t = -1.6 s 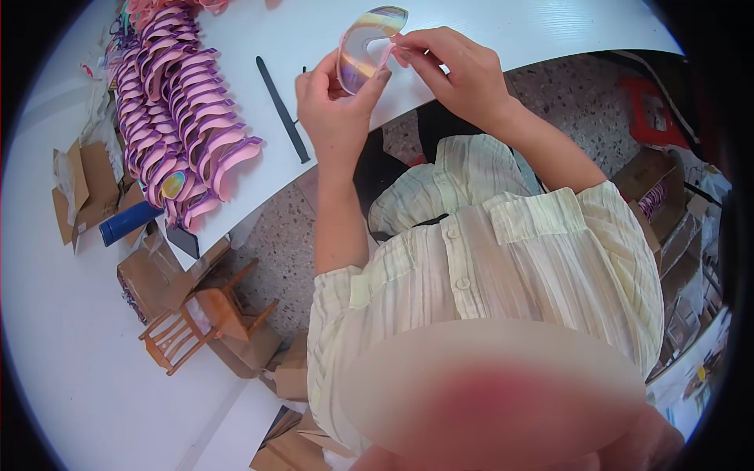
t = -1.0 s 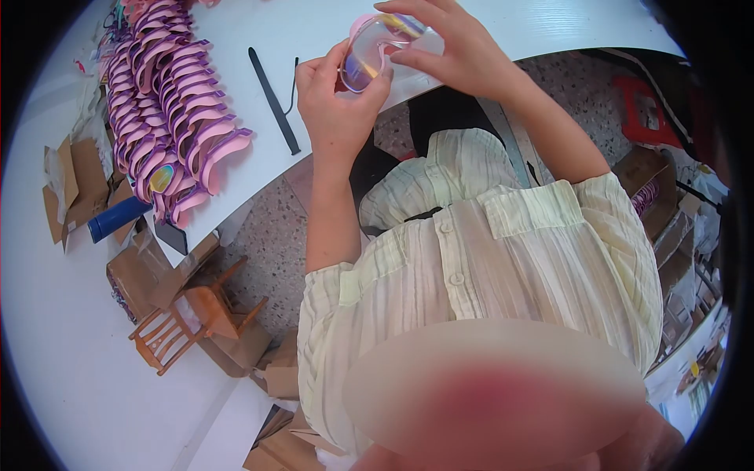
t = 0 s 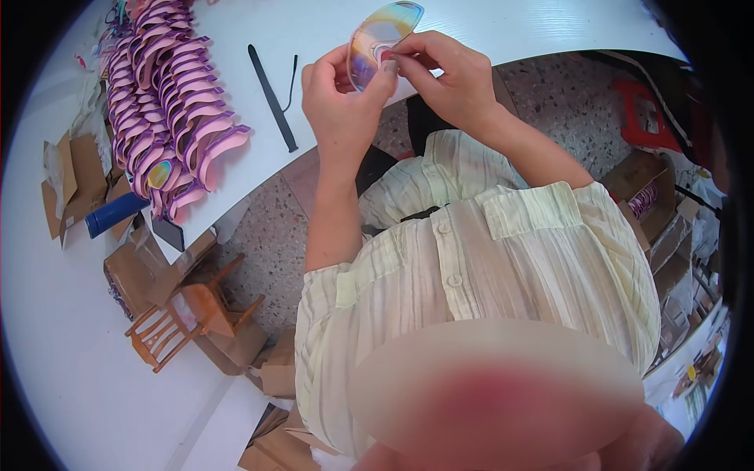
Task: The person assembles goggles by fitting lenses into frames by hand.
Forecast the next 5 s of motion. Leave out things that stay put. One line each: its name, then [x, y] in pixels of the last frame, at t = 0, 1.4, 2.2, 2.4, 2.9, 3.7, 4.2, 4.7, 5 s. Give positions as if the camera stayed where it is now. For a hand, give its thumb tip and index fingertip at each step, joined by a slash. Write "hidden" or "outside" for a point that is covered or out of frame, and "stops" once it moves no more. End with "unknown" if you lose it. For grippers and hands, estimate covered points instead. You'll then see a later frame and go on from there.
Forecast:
iridescent goggle lens: [378, 38] [365, 58] [394, 64] [393, 67] [401, 63] [409, 61] [406, 63] [405, 51] [408, 48]
pink goggle gasket: [382, 51] [370, 57] [400, 71] [401, 74] [406, 65] [413, 67] [412, 68] [414, 56] [414, 52]
left hand: [396, 66]/[354, 49] [379, 65]/[354, 40] [387, 72]/[380, 44] [393, 76]/[380, 46] [389, 76]/[374, 49] [387, 82]/[380, 51] [388, 83]/[381, 50] [391, 69]/[376, 38] [399, 69]/[383, 38]
right hand: [397, 58]/[392, 46] [392, 51]/[385, 43] [408, 50]/[406, 44] [416, 62]/[398, 50] [417, 33]/[399, 33] [429, 26]/[408, 38] [448, 45]/[422, 44] [442, 74]/[426, 32] [432, 71]/[425, 24]

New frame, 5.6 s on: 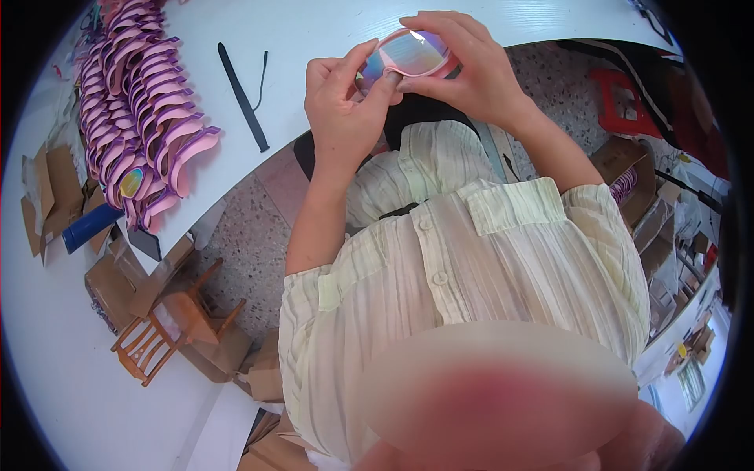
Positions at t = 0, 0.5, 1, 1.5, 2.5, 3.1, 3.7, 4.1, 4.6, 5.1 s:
iridescent goggle lens: [398, 58] [399, 70] [394, 95] [379, 47] [333, 33] [366, 164] [377, 139] stops
pink goggle gasket: [402, 60] [396, 69] [397, 90] [387, 55] [342, 38] [364, 165] [376, 141] stops
purple goggle frame: hidden hidden hidden hidden hidden [436, 142] [396, 128] [369, 146] stops
left hand: [392, 78]/[373, 47] [400, 105]/[374, 56] [403, 110]/[384, 67] [368, 80]/[344, 48] [337, 62]/[302, 42] [352, 171]/[351, 141] [358, 141]/[340, 115] [374, 148]/[350, 138] [366, 150]/[350, 137] [371, 153]/[349, 142]
right hand: [413, 68]/[408, 18] [409, 76]/[409, 38] [406, 83]/[392, 55] outside unknown

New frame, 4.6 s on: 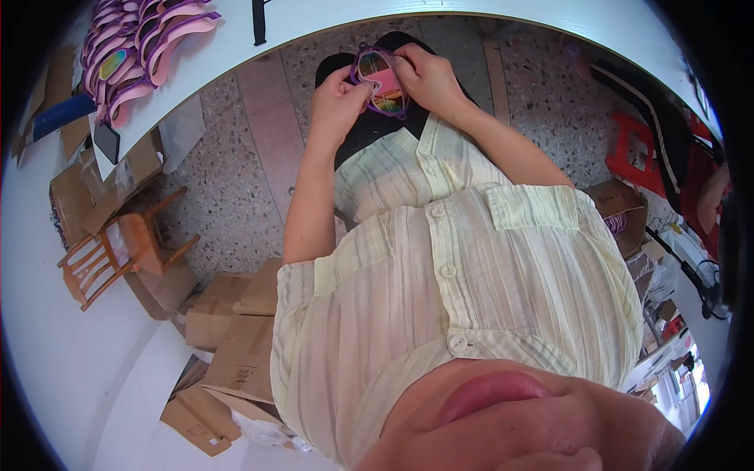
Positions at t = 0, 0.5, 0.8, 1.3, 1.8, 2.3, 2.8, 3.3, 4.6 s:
iridescent goggle lens: [382, 82] [381, 85] [381, 89] [387, 94] [391, 100] [380, 85] [380, 76] [396, 91] [432, 23]
pink goggle gasket: [382, 84] [381, 87] [381, 90] [387, 95] [391, 101] [380, 87] [379, 79] [393, 92] [422, 8]
purple goggle frame: [379, 82] [380, 87] [381, 90] [387, 94] [391, 100] [378, 84] [380, 76] [395, 92] [426, 21]
left hand: [371, 84]/[357, 70] [374, 93]/[353, 78] [379, 103]/[355, 83] [366, 80]/[366, 79] [377, 84]/[374, 82] [350, 85]/[354, 88] [365, 75]/[369, 70] [375, 80]/[371, 69] [368, 14]/[379, 13]
right hand: [396, 60]/[396, 55] [396, 66]/[396, 61] [397, 76]/[394, 71] [394, 69]/[389, 71] [387, 78]/[389, 79] [391, 105]/[387, 73] [402, 124]/[385, 122] [401, 72]/[393, 64] [431, 60]/outside

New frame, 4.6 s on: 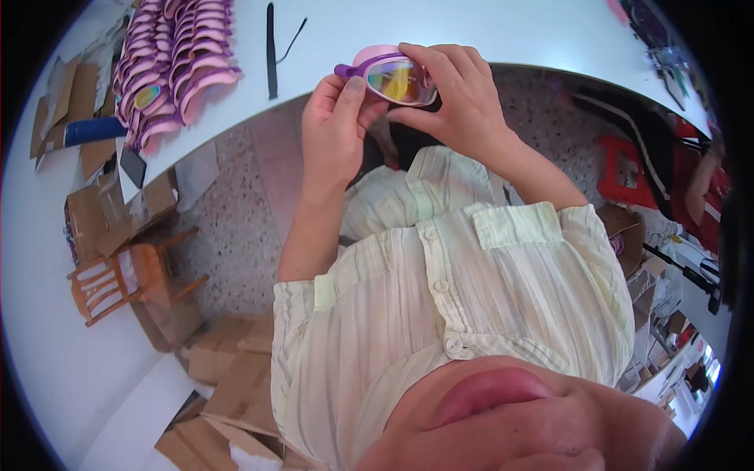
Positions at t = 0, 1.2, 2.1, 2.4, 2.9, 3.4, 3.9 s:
iridescent goggle lens: [398, 80] [417, 23] [414, 25] [401, 23] [408, 18] [411, 22] [406, 25]
pink goggle gasket: [390, 69] [418, 25] [415, 27] [401, 24] [409, 20] [411, 24] [406, 27]
purple goggle frame: [394, 79] [417, 23] [414, 26] [401, 23] [408, 18] [411, 23] [406, 26]
left hand: [352, 77]/[361, 76] [411, 43]/[400, 6] [392, 9]/[383, 8] [402, 25]/[381, 5] [407, 42]/[386, 8] [409, 45]/[390, 8] [407, 43]/[392, 6]
right hand: [400, 109]/[405, 53] [421, 7]/outside [400, 7]/outside [403, 7]/outside [425, 13]/outside [409, 13]/[405, 1] [420, 19]/[416, 6]

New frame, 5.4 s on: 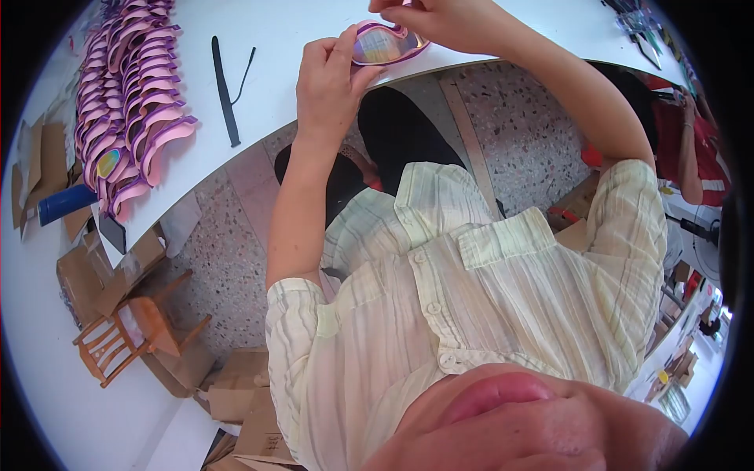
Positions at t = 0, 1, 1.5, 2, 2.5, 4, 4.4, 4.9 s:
iridescent goggle lens: [388, 44] [389, 43] [394, 45] [388, 43] [392, 42] [409, 42] [409, 46] [407, 47]
pink goggle gasket: [388, 45] [386, 42] [394, 48] [388, 44] [392, 43] [409, 43] [408, 47] [407, 49]
purple goggle frame: [388, 44] [389, 43] [394, 45] [388, 43] [392, 42] [409, 42] [409, 46] [407, 47]
right hand: [391, 17]/[381, 5] [383, 17]/[379, 12] [384, 27]/[385, 21] [392, 28]/[380, 8] [399, 22]/[385, 9] [430, 11]/[417, 4] [441, 27]/[429, 15] [429, 25]/[428, 21]

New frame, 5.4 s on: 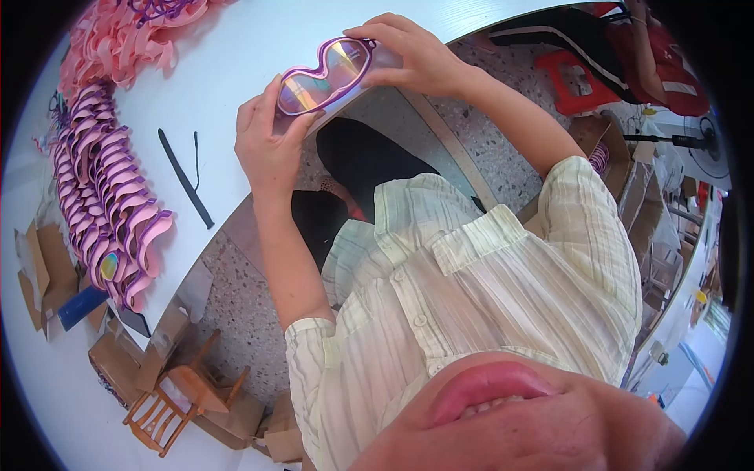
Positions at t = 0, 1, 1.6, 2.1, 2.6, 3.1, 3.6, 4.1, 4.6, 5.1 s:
iridescent goggle lens: [325, 80] [310, 100] [317, 99] [329, 127] [337, 189] [345, 195] [354, 208] [349, 200] [302, 142] [285, 95]
pink goggle gasket: [325, 82] [311, 101] [317, 99] [329, 127] [337, 189] [345, 195] [354, 208] [349, 200] [303, 145] [284, 93]
purple goggle frame: [325, 80] [310, 100] [317, 99] [329, 128] [337, 190] [345, 195] [355, 209] [349, 200] [302, 143] [285, 95]
left hand: [314, 112]/[281, 79] [315, 123]/[276, 88] [315, 128]/[273, 94] [334, 155]/[284, 122] [348, 208]/[306, 181] [360, 214]/[321, 189] [359, 228]/[324, 190] [350, 226]/[316, 184] [315, 166]/[269, 124] [299, 122]/[254, 92]
right hand: [366, 78]/[349, 32] [301, 86]/[290, 77] [337, 76]/[318, 54] [368, 132]/[330, 73] [368, 200]/[324, 144] [367, 204]/[330, 160] [370, 172]/[377, 159] [354, 161]/[345, 159] [327, 101]/[317, 94] [302, 52]/[292, 45]

